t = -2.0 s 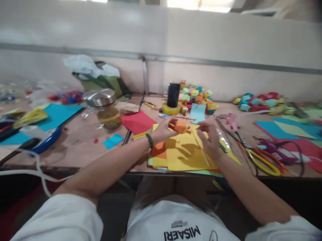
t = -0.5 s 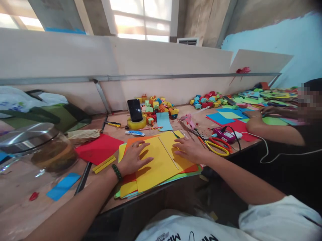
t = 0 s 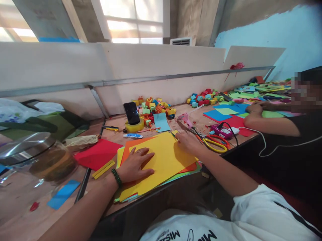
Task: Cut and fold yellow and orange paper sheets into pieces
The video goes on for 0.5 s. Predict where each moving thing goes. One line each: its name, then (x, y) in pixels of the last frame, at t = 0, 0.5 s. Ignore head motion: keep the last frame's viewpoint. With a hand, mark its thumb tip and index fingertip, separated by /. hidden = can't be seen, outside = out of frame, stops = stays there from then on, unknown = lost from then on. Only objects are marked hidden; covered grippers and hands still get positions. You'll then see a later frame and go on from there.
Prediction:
green craft knife: (175, 136) (184, 137)
thin wooden stick: (176, 140) (183, 130)
left hand: (153, 171)/(154, 155) (158, 193)/(161, 163)
right hand: (180, 140)/(177, 139) (188, 143)/(186, 141)

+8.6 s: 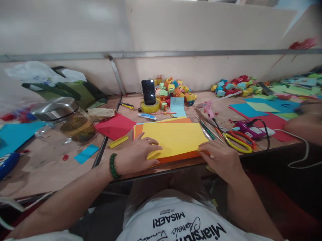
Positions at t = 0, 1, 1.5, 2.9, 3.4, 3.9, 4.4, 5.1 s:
yellow paper sheet: (173, 139) (168, 144) (162, 139) (157, 137) (158, 136) (158, 136) (157, 134) (155, 121)
left hand: (159, 160)/(163, 151) (153, 159)/(148, 170) (142, 153)/(137, 162) (146, 137)/(139, 122) (141, 130)/(139, 123) (147, 134)/(142, 127) (144, 127)/(142, 124) (138, 119)/(138, 117)
right hand: (198, 149)/(195, 155) (205, 163)/(202, 160) (178, 126)/(185, 130) (165, 129)/(165, 122) (166, 129)/(165, 121) (166, 129)/(165, 120) (166, 123)/(167, 112) (171, 110)/(170, 109)

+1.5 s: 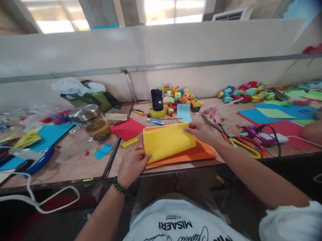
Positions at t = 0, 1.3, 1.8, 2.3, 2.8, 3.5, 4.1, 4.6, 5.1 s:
yellow paper sheet: (168, 141) (164, 141) (165, 139) (165, 140) (164, 137) (162, 125) stops
left hand: (150, 153)/(145, 161) (154, 139)/(148, 126) (149, 133)/(148, 127) (155, 137)/(151, 131) (152, 130)/(151, 128) (148, 123)/(148, 122) (146, 121)/(144, 122) (145, 120)/(141, 121) (145, 120)/(140, 121)
right hand: (184, 130)/(190, 134) (172, 134)/(172, 126) (172, 133)/(172, 126) (173, 133)/(172, 125) (173, 128)/(174, 117) (177, 115)/(176, 114) (177, 115)/(178, 113) (178, 113)/(179, 113) (178, 113)/(181, 114)

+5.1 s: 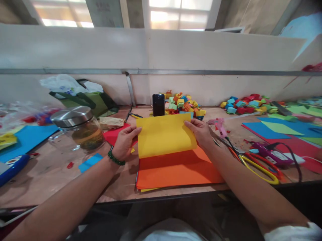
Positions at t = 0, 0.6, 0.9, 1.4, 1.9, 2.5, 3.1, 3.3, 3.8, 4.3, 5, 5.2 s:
yellow paper sheet: (166, 135) (163, 136) (163, 136) (164, 136) (162, 136) (163, 136) (167, 141) (169, 142) (169, 150) (169, 150) (173, 151) (171, 153)
right hand: (184, 123)/(185, 124) (184, 121)/(183, 122) (184, 121)/(184, 123) (184, 122)/(184, 123) (184, 122)/(185, 121) (185, 122)/(186, 120) (184, 129)/(186, 122) (185, 132)/(185, 124) (185, 143)/(181, 131) (185, 142)/(182, 138) (186, 142)/(183, 143) (181, 146)/(183, 144)

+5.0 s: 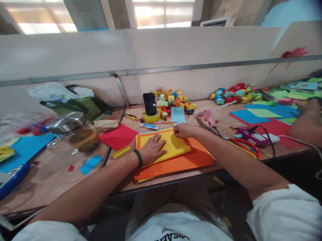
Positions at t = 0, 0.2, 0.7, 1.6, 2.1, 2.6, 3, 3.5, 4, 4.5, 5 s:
left hand: (166, 151)/(165, 143) (169, 156)/(166, 142) (166, 151)/(167, 140) (166, 151)/(168, 139) (163, 165)/(172, 163) (145, 179)/(151, 169) (145, 182)/(151, 171) (143, 183)/(150, 171) (145, 188)/(149, 170) (144, 189)/(148, 172) (148, 188)/(148, 173)
right hand: (178, 136)/(176, 137) (174, 139)/(176, 138) (173, 158)/(169, 157) (195, 162)/(194, 163) (184, 165)/(179, 163) (184, 164)/(181, 166) (170, 169)/(167, 169) (192, 163)/(188, 167) (190, 162)/(180, 162) (201, 162)/(191, 163) (197, 162)/(188, 163)

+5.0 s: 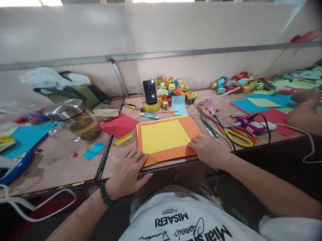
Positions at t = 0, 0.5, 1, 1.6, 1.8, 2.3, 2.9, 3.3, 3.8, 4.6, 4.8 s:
yellow paper sheet: (165, 136) (165, 135) (165, 137) (166, 135) (166, 135) (167, 134) (166, 134) (166, 134) (169, 133) (170, 138) (172, 137)
green craft knife: (210, 128) (210, 128) (210, 128) (210, 128) (210, 128) (206, 122) (211, 124) (216, 130) (215, 132) (209, 149) (213, 152)
left hand: (150, 171)/(149, 158) (157, 172)/(152, 156) (154, 170)/(150, 154) (153, 169)/(149, 153) (156, 167)/(150, 152) (165, 140)/(162, 128) (168, 136)/(162, 124) (165, 127)/(162, 124) (162, 120)/(161, 123) (168, 127)/(169, 123) (177, 139)/(180, 129)
right hand: (196, 148)/(187, 150) (180, 155)/(172, 154) (191, 152)/(184, 150) (192, 151)/(183, 149) (196, 144)/(188, 141) (214, 128)/(214, 130) (222, 133)/(218, 134) (220, 137)/(219, 137) (224, 138)/(220, 141) (217, 149)/(217, 154) (215, 154)/(217, 156)

